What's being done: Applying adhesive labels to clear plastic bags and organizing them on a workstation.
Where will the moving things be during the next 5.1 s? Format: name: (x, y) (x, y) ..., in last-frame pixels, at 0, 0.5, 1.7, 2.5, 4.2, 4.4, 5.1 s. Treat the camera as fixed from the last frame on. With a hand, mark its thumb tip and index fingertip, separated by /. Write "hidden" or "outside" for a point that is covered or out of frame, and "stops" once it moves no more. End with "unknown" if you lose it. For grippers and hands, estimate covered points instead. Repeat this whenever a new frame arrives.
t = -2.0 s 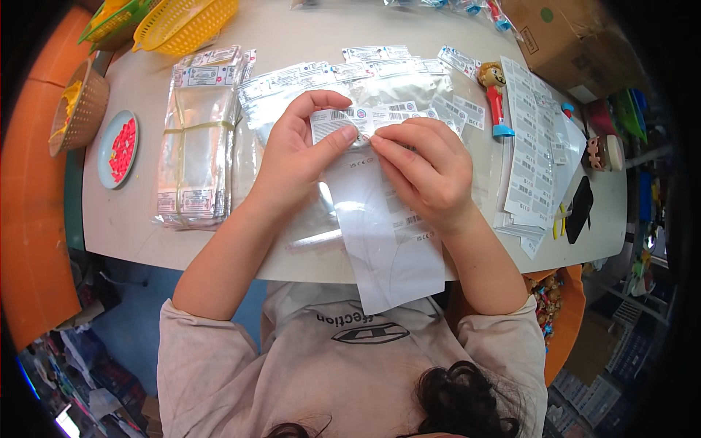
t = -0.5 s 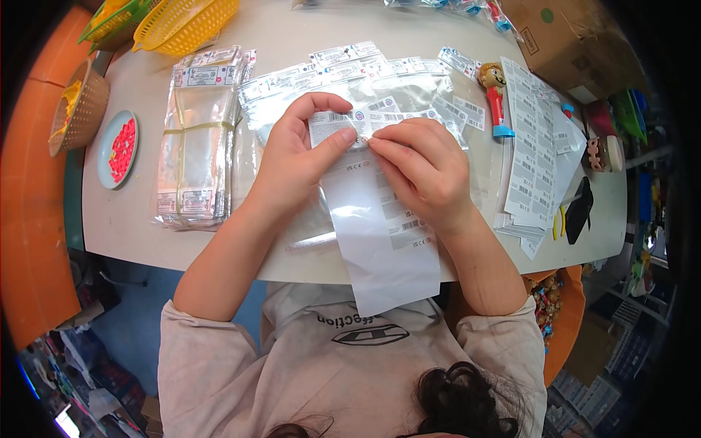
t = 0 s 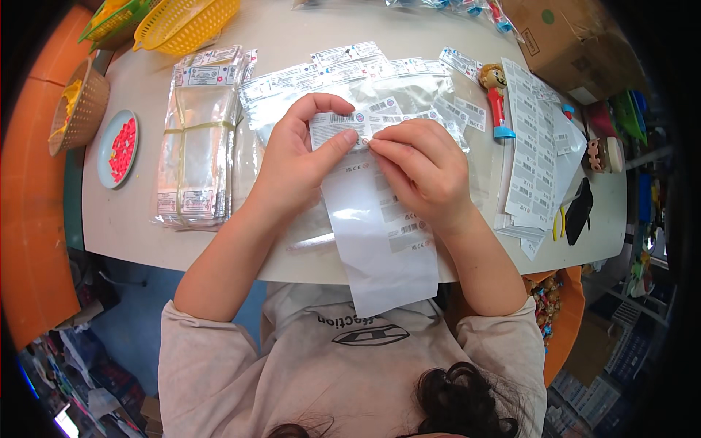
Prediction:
partly used barcode label sheet: (379, 217) (372, 214) (373, 216) (375, 217) (380, 218) (378, 201) (381, 201)
white barcode sticker: (396, 122) (391, 125) (384, 114) (384, 117) (393, 116) (393, 111) (400, 107)
left hand: (355, 136)/(349, 110) (355, 138)/(351, 115) (358, 143)/(356, 124) (358, 149)/(358, 132) (352, 156)/(361, 128) (347, 130)/(331, 81) (357, 131)/(357, 112)
right hand: (382, 155)/(381, 144) (383, 155)/(380, 146) (379, 159)/(378, 150) (379, 161)/(378, 150) (387, 155)/(387, 145) (418, 122)/(423, 96) (407, 132)/(417, 97)

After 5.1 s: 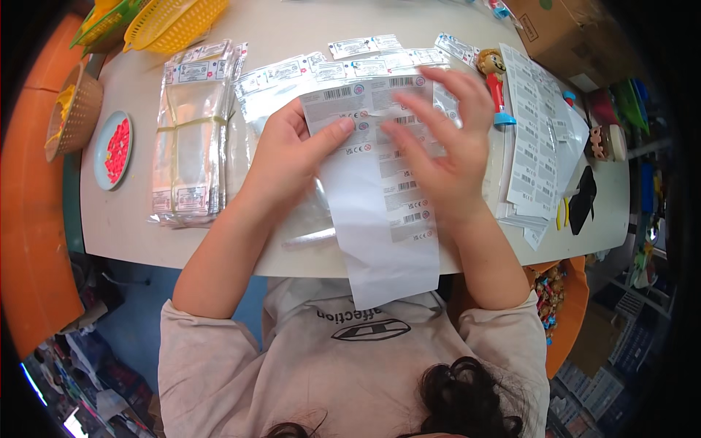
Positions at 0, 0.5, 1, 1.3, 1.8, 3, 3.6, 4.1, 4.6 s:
partly used barcode label sheet: (380, 192) (385, 197) (367, 197) (366, 194) (363, 197) (433, 153) (445, 149) stops
white barcode sticker: (396, 94) (385, 102) (382, 104) (388, 102) (384, 103) (498, 41) (414, 45) (436, 30) (349, 148)
left hand: (352, 120)/(352, 101) (358, 132)/(356, 111) (355, 122)/(353, 102) (356, 120)/(354, 101) (349, 111)/(348, 97) (397, 71)/(381, 65) (330, 169)/(308, 124) (345, 191)/(318, 143) (342, 200)/(285, 130)
right hand: (404, 119)/(413, 83) (384, 138)/(382, 120) (380, 140)/(379, 125) (380, 140)/(380, 126) (375, 143)/(373, 132) (474, 111)/(508, 68) (391, 124)/(443, 71) (433, 85)/(470, 45) (365, 132)/(365, 123)

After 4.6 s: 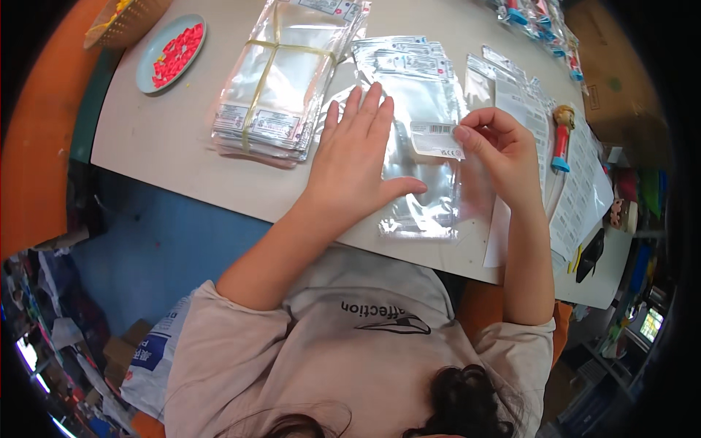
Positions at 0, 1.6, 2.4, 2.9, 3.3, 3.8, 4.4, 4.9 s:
white barcode sticker: (437, 140) (428, 147) (428, 144) (426, 144) (429, 142) (433, 140) (490, 111) (462, 127)
clear plastic bag with printed header: (419, 148) (419, 148) (419, 148) (419, 148) (430, 144) (434, 142) (494, 107) (452, 127)
left hand: (413, 186)/(384, 99) (421, 187)/(400, 77) (418, 185)/(397, 79) (420, 182)/(396, 80) (417, 175)/(395, 81) (416, 168)/(390, 82) (419, 138)/(383, 72) (430, 29)/(453, 62)
right hand: (463, 132)/(464, 124) (449, 141)/(454, 137) (460, 138)/(473, 113) (438, 160)/(444, 117) (441, 169)/(442, 131) (475, 142)/(480, 124) (520, 127)/(512, 124) (497, 135)/(489, 136)

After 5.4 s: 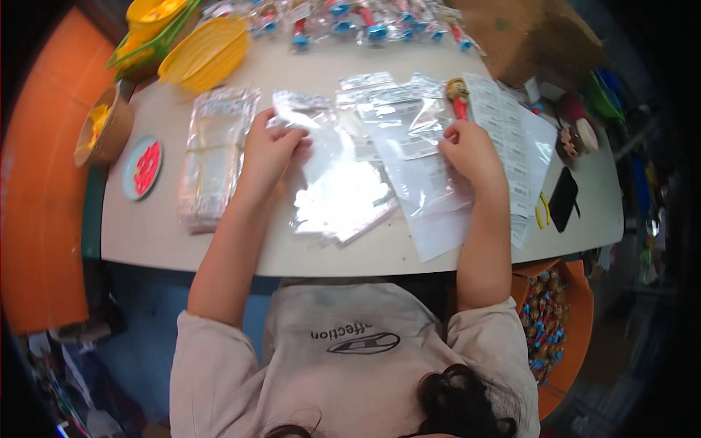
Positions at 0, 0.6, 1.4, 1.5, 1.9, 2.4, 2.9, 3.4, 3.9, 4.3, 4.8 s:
white barcode sticker: (422, 142) (411, 145) (411, 145) (411, 145) hidden hidden hidden hidden hidden (328, 160) (344, 195)
clear plastic bag with printed header: (416, 148) (403, 143) (403, 143) (403, 143) (403, 143) (403, 143) (403, 143) (406, 134) (416, 124) (320, 166) (335, 181)
clear plastic bag with barcode sticker: (533, 91) (537, 91) (540, 92) (525, 78) (432, 166) (411, 158) stops
left hand: (300, 132)/(279, 113) (338, 179)/(328, 143) (333, 181)/(321, 147) (335, 180)/(321, 145) (329, 174)/(306, 138) (322, 175)/(293, 133) (316, 176)/(292, 139) (313, 177)/(290, 141) (315, 174)/(292, 141) (309, 134)/(312, 129) (331, 157)/(344, 156)
right hand: (443, 142)/(447, 136) (508, 94)/(509, 92) (544, 82)/(545, 80) (544, 74)/(536, 64) (449, 139)/(453, 109) (359, 167)/(355, 145) (383, 165)/(382, 132) (409, 132)/(408, 126) (426, 115)/(423, 108) (355, 185)/(340, 171) (372, 142)/(368, 114)

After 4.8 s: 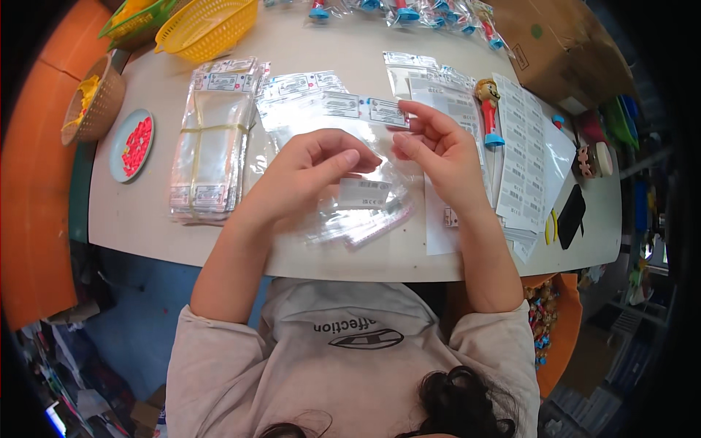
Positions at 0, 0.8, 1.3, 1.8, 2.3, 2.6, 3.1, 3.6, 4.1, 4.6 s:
white barcode sticker: (364, 194) (368, 194) (359, 198) (362, 196) (365, 195) (364, 196) (368, 206) (370, 208) (373, 211) (377, 217)
clear plastic bag with printed header: (359, 181) (360, 192) (351, 195) (354, 193) (355, 194) (354, 195) (357, 201) (359, 202) (362, 206) (365, 211)
left hand: (356, 151)/(369, 150) (350, 137)/(362, 132) (356, 145)/(360, 128) (355, 152)/(364, 129) (361, 161)/(366, 130) (360, 161)/(365, 130) (368, 176)/(369, 134) stops
right hand: (401, 138)/(398, 106) (389, 146)/(393, 126) (376, 154)/(375, 132) (379, 153)/(376, 135) (380, 152)/(378, 135) (379, 152)/(377, 136) (375, 153)/(376, 143) (373, 152)/(373, 142) (375, 152)/(372, 139) (369, 155)/(368, 143)

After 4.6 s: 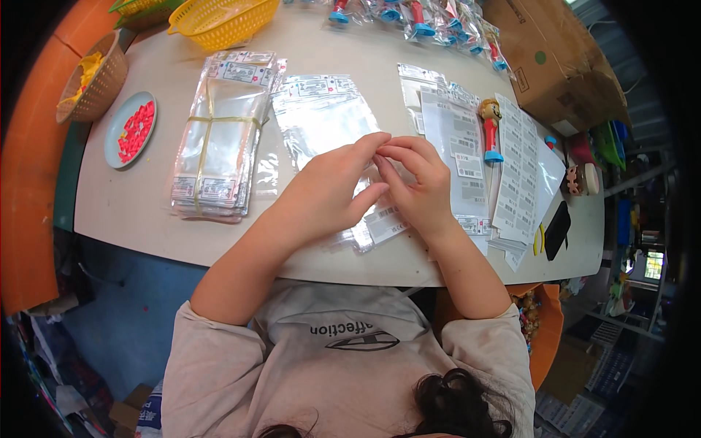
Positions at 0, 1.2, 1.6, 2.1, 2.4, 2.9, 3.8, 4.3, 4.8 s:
white barcode sticker: (386, 223) (393, 202) (392, 186) (381, 166) (444, 152) (427, 150) hidden hidden hidden
clear plastic bag with printed header: (381, 217) (392, 196) (399, 174) (389, 173) (452, 160) (434, 157) (441, 162) stops
red and blue lion toy: (491, 130) (491, 130) (491, 130) (491, 130) (491, 130) (491, 130) (483, 123) (446, 130) (447, 140)
clear plastic bag with printed header: (337, 148) (337, 148) (337, 148) (337, 148) (337, 148) (337, 148) (337, 148) (337, 148) (364, 164)
left hand: (381, 188)/(386, 139) (353, 135)/(354, 120) (374, 141)/(369, 132) (365, 137)/(364, 135) (350, 130)/(347, 123) (366, 134)/(366, 122) (420, 199)/(420, 165) (354, 209)/(348, 167) (372, 213)/(371, 182)
right hand: (380, 163)/(381, 152) (398, 154)/(406, 127) (408, 141)/(409, 117) (407, 145)/(409, 119) (460, 139)/(469, 120) (451, 142)/(459, 121) (478, 128)/(486, 122) (449, 145)/(461, 134) (384, 161)/(372, 159)

